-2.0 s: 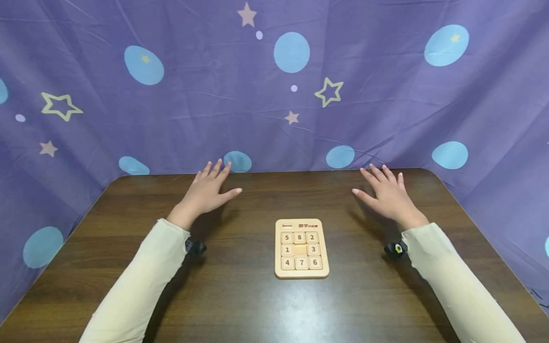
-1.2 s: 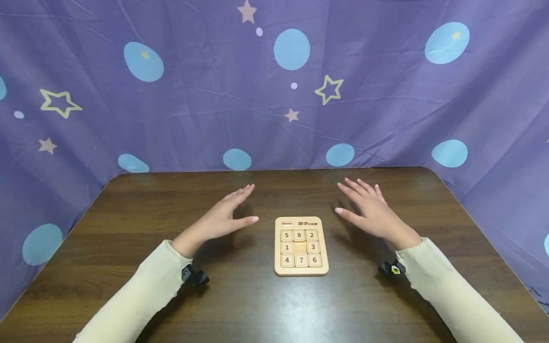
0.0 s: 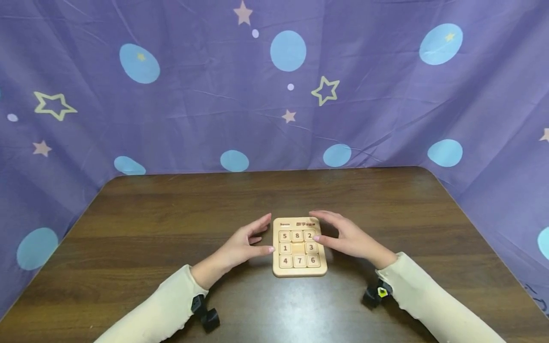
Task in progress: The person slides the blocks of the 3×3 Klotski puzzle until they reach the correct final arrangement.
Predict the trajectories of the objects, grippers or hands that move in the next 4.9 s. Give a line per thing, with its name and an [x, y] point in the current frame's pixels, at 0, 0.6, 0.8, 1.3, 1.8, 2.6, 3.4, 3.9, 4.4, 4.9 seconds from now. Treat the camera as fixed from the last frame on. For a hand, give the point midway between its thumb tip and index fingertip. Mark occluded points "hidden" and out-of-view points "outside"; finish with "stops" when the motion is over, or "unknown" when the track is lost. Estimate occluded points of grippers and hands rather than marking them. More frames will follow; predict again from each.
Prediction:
wooden number 8 tile: [297, 236] [297, 236] [297, 236] [297, 236] [297, 236] [297, 240] [298, 245] stops
right hand: [306, 226] [301, 232] [300, 233] [297, 234] [296, 234] [294, 238] [295, 244] [295, 247] [294, 243] [288, 236]

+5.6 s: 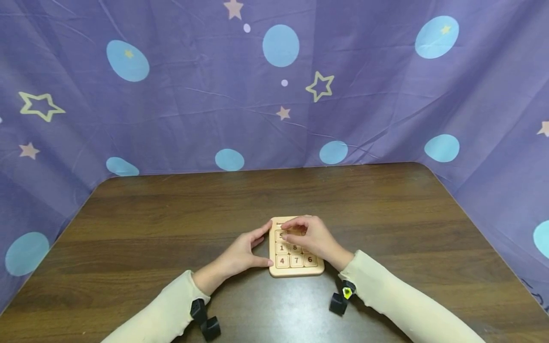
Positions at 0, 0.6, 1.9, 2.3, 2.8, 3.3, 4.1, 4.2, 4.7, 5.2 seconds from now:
wooden number 5 tile: [281, 235] [281, 236] [281, 235] [281, 235] [282, 236] [283, 236] [287, 236] [287, 236] [291, 236] [294, 236]

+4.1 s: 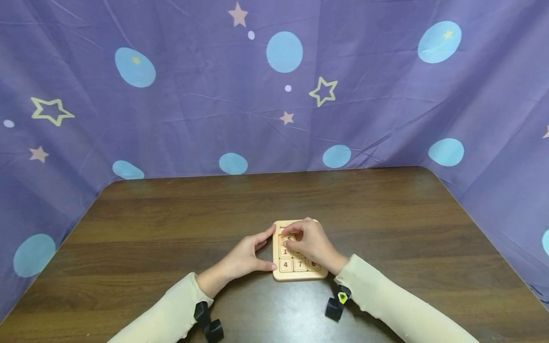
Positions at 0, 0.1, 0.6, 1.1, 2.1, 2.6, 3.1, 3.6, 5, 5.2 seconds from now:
wooden number 1 tile: [285, 252] [285, 252] [285, 252] [285, 252] [285, 252] [285, 252] [285, 251] [285, 247] [285, 239] [285, 239]
right hand: [278, 239] [278, 239] [283, 239] [286, 239] [282, 252] [282, 252] [282, 251] [282, 247] [281, 238] [281, 238]

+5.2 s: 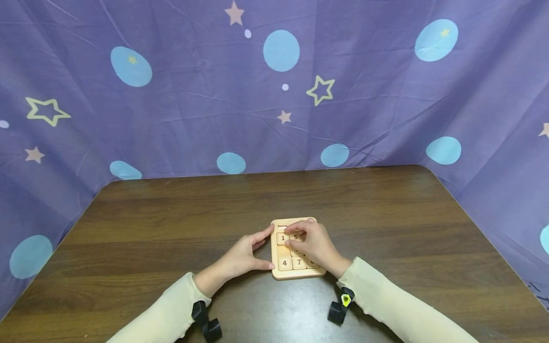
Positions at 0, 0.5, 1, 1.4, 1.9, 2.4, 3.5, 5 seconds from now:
wooden number 4 tile: [285, 263] [285, 263] [285, 263] [285, 263] [285, 263] [283, 264] [283, 259] [283, 252]
right hand: [279, 238] [281, 239] [282, 254] [282, 261] [283, 264] [282, 263] [281, 261] [280, 252]

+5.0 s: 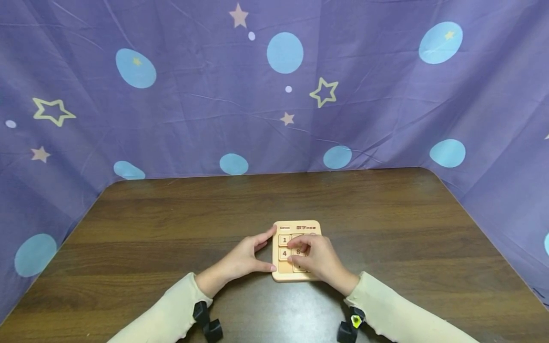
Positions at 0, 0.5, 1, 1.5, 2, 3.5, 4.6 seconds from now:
wooden number 7 tile: [299, 268] [299, 268] [299, 268] [299, 268] [299, 266] [291, 266] [286, 266]
right hand: [282, 254] [284, 254] [296, 260] [300, 264] [300, 266] [293, 268] [287, 268]

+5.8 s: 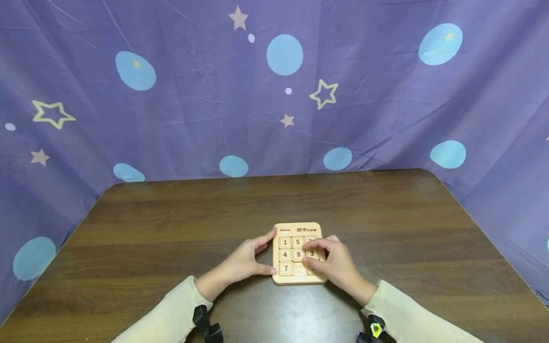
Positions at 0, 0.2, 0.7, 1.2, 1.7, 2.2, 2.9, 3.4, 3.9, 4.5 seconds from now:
wooden number 8 tile: [298, 254] [299, 255] [299, 258] [299, 261] [299, 264] [299, 268] stops
right hand: [297, 256] [297, 256] [296, 259] [297, 261] [297, 264] [297, 267] [298, 255] [299, 243] stops

